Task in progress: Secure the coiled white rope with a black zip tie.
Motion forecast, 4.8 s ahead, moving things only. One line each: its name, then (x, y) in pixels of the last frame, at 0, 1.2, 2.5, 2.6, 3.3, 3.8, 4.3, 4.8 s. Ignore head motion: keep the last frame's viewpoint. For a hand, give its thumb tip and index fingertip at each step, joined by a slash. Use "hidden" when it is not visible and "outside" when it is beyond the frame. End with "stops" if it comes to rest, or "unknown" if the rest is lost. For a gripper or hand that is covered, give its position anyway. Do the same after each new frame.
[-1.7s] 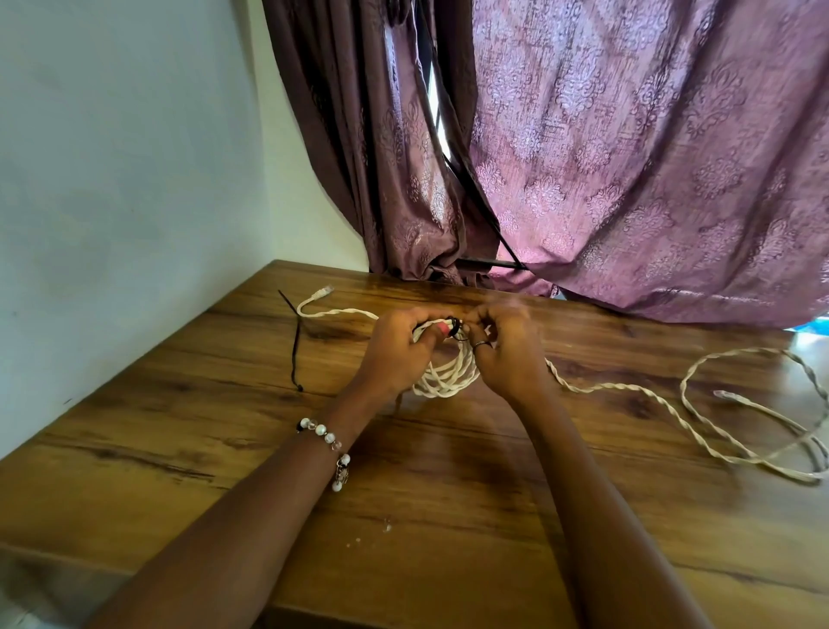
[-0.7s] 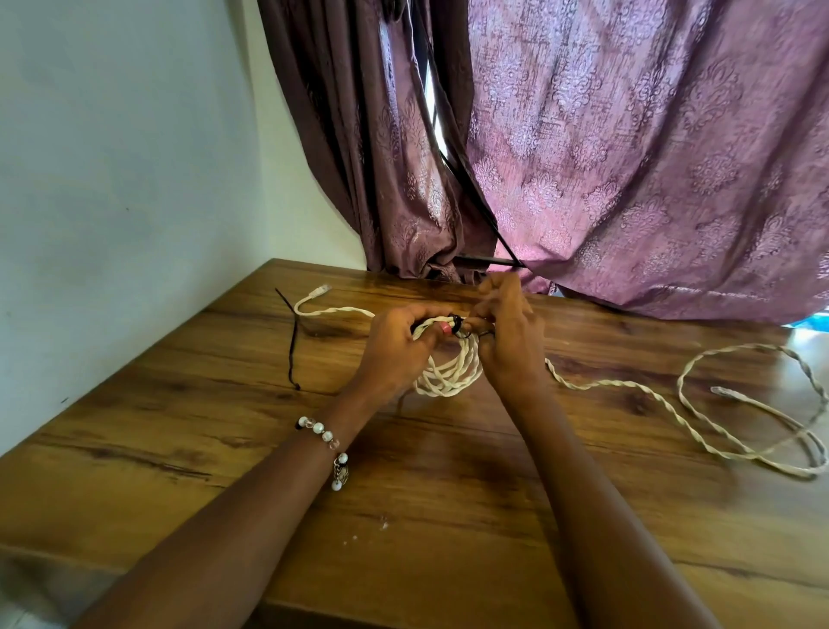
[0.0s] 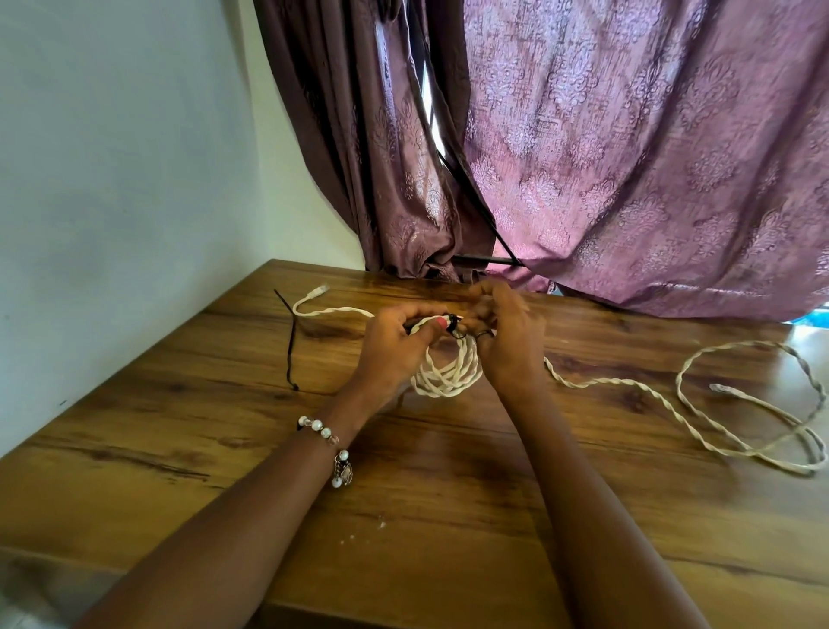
left hand: (443, 319)/(447, 306) (447, 324)/(446, 306) (440, 328)/(444, 313) (441, 329)/(444, 312) (452, 339)/(458, 312) (443, 327)/(446, 306) stops
right hand: (473, 322)/(472, 292) (468, 324)/(459, 307) (465, 333)/(460, 324) (465, 335)/(458, 327) (485, 337)/(490, 317) (481, 335)/(483, 309) (469, 335)/(483, 305) (471, 329)/(488, 300)

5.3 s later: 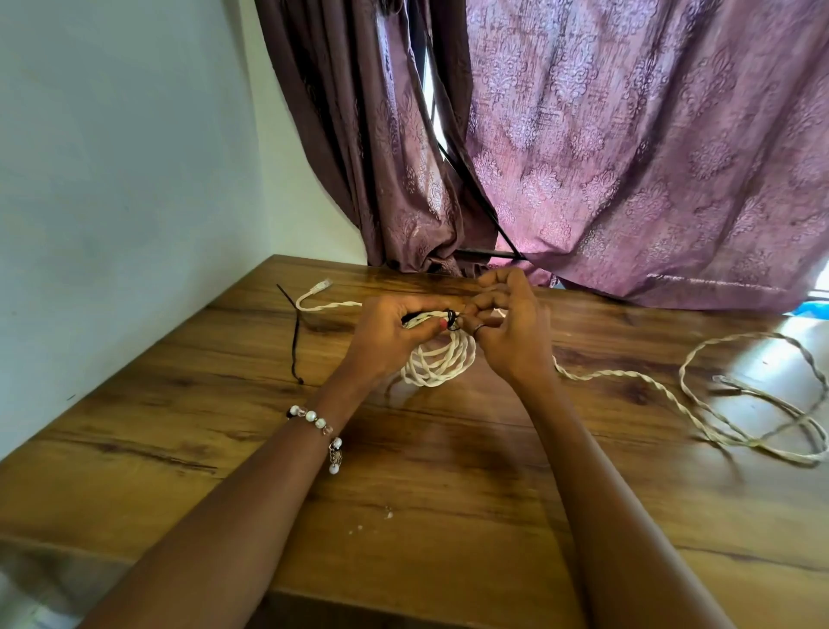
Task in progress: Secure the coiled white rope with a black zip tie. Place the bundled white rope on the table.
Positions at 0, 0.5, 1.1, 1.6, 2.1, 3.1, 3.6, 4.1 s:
white twisted rope: (439, 351) (448, 353) (447, 352) (452, 361) (455, 361) (459, 339) (525, 355) outside
black zip tie: (451, 319) (458, 319) (450, 314) (457, 324) (455, 326) (450, 310) (515, 317) outside
left hand: (445, 321)/(456, 295) (453, 323)/(459, 300) (442, 313)/(444, 298) (450, 321)/(452, 308) (445, 320)/(448, 311) (437, 308)/(444, 302) (496, 318)/(512, 330) outside/(828, 452)
right hand: (469, 322)/(483, 285) (479, 318)/(483, 288) (467, 311)/(461, 306) (475, 330)/(469, 324) (468, 326)/(475, 318) (486, 298)/(487, 287) (540, 340)/(539, 318) outside

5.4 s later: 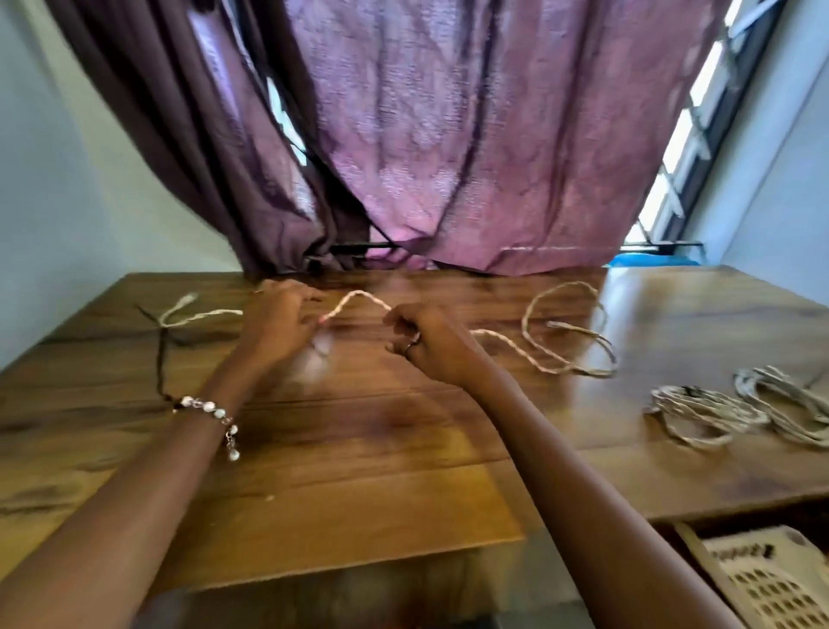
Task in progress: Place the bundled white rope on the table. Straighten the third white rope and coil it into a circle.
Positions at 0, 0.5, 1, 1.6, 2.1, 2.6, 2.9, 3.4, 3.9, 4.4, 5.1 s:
white twisted rope: (505, 341) (395, 317) (399, 304) (397, 290) (377, 304) (379, 273) (348, 291) (262, 301) (242, 262) (235, 281) (255, 289)
left hand: (320, 324)/(323, 301) (232, 309)/(228, 313) (256, 255)/(261, 261) (242, 245)/(274, 245) (295, 273)/(310, 322) (247, 259)/(253, 273) (231, 259)/(257, 272) (303, 280)/(318, 329) (232, 248)/(243, 265) (286, 280)/(300, 294) (296, 278)/(298, 298)
right hand: (390, 347)/(389, 327) (316, 332)/(312, 329) (400, 256)/(391, 259) (333, 316)/(310, 319) (321, 304)/(325, 277) (357, 310)/(349, 304) (336, 343)/(326, 343) (325, 299)/(336, 295) (373, 309)/(358, 305) (312, 314)/(277, 298) (344, 289)/(330, 282)

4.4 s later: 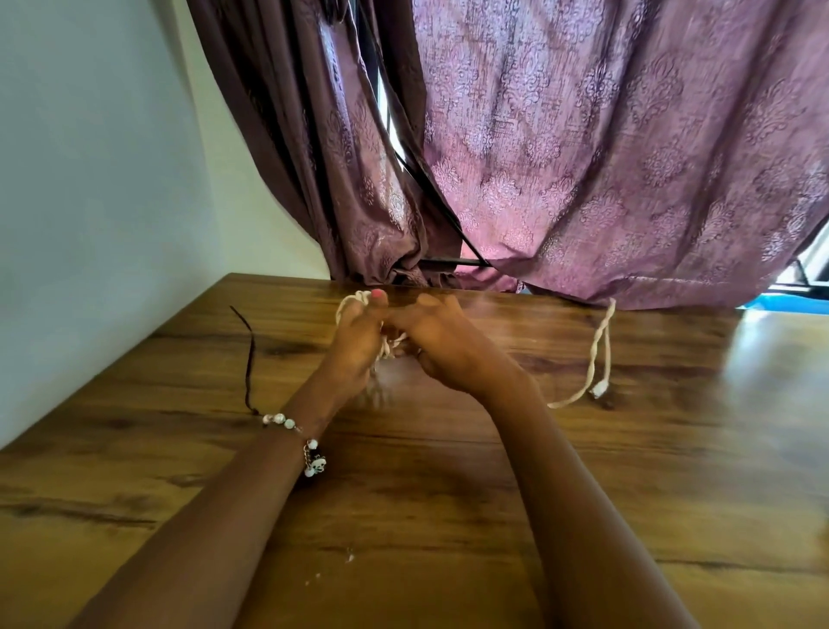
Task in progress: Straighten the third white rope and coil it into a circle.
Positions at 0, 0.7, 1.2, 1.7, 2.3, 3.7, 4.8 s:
white twisted rope: (372, 331) (398, 342) (371, 325) (378, 338) (396, 331) (412, 361) (423, 347)
left hand: (382, 299)/(396, 316) (399, 302)/(400, 326) (354, 280)/(358, 299) (394, 296)/(402, 319) (375, 280)/(383, 308) (407, 312)/(430, 349) (405, 299)/(418, 328)
right hand: (407, 340)/(373, 320) (444, 316)/(429, 306) (453, 350)/(430, 307) (396, 346)/(383, 342) (449, 339)/(443, 329) (445, 293)/(450, 294) (431, 312)/(417, 306)

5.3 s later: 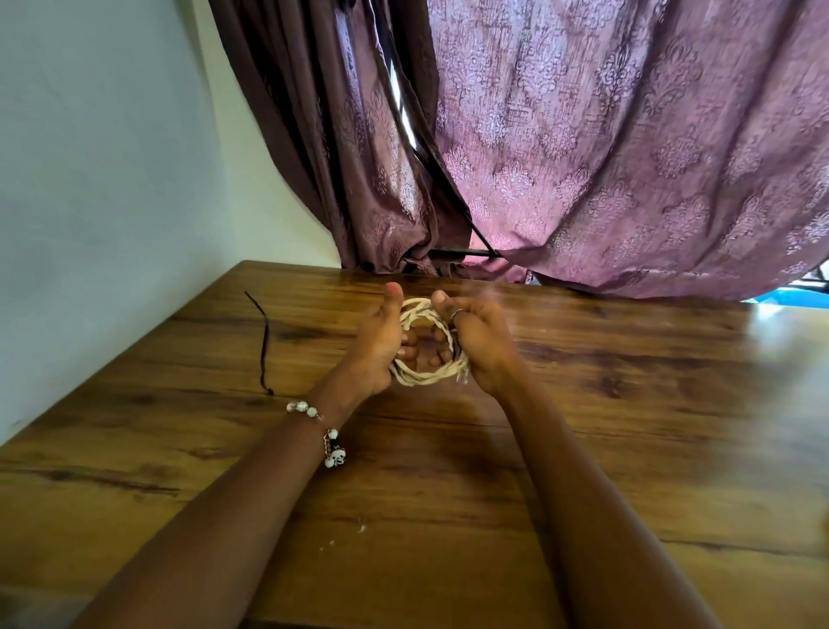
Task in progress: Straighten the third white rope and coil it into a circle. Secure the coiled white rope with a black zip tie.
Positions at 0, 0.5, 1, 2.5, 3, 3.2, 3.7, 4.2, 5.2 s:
white twisted rope: (427, 342) (433, 346) (430, 343) (425, 361) (439, 349) (436, 347) (435, 352) (460, 340) (446, 374)
black zip tie: (266, 340) (266, 340) (266, 340) (357, 288) (292, 363) (288, 377) (289, 376) (389, 312) (394, 352)
left hand: (394, 280)/(414, 314) (414, 295)/(424, 305) (416, 294)/(412, 301) (389, 286)/(398, 285) (430, 337)/(442, 325) (433, 330)/(442, 320) (429, 331)/(441, 320) (338, 306)/(341, 309) (376, 271)/(375, 264)
right hand: (435, 292)/(424, 323) (437, 292)/(428, 316) (438, 295)/(428, 309) (437, 307)/(447, 329) (454, 298)/(460, 296) (450, 298)/(440, 302) (438, 317)/(432, 310) (479, 301)/(468, 297) (449, 326)/(434, 331)

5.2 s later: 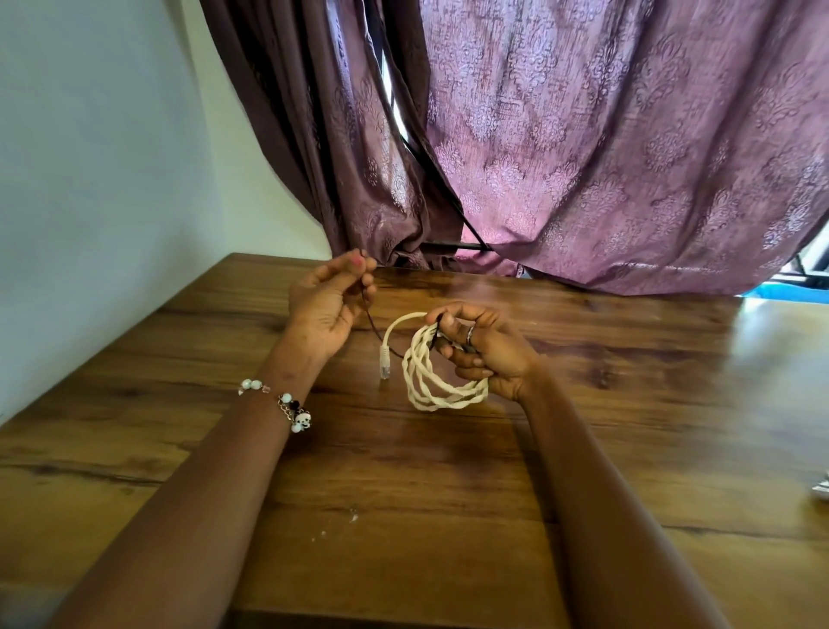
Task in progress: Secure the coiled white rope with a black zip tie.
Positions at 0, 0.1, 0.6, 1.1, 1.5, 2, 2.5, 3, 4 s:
white twisted rope: (438, 366) (436, 365) (438, 347) (441, 345) (439, 345) (439, 340) (438, 341) (438, 343) (432, 344)
black zip tie: (386, 344) (385, 352) (434, 346) (443, 346) (444, 345) (443, 343) (443, 343) (443, 343) (434, 343)
left hand: (368, 263)/(366, 256) (389, 280)/(389, 275) (420, 296)/(424, 298) (419, 295)/(420, 296) (417, 292)/(418, 293) (417, 290)/(421, 292) (417, 289)/(419, 290) (421, 291)/(422, 292) (420, 288)/(421, 285)
right hand: (441, 318)/(426, 323) (437, 317)/(423, 323) (441, 298)/(432, 292) (441, 294)/(441, 291) (444, 295)/(446, 286) (446, 293)/(451, 282) (446, 294)/(450, 282) (444, 296)/(448, 285) (439, 297)/(442, 285)

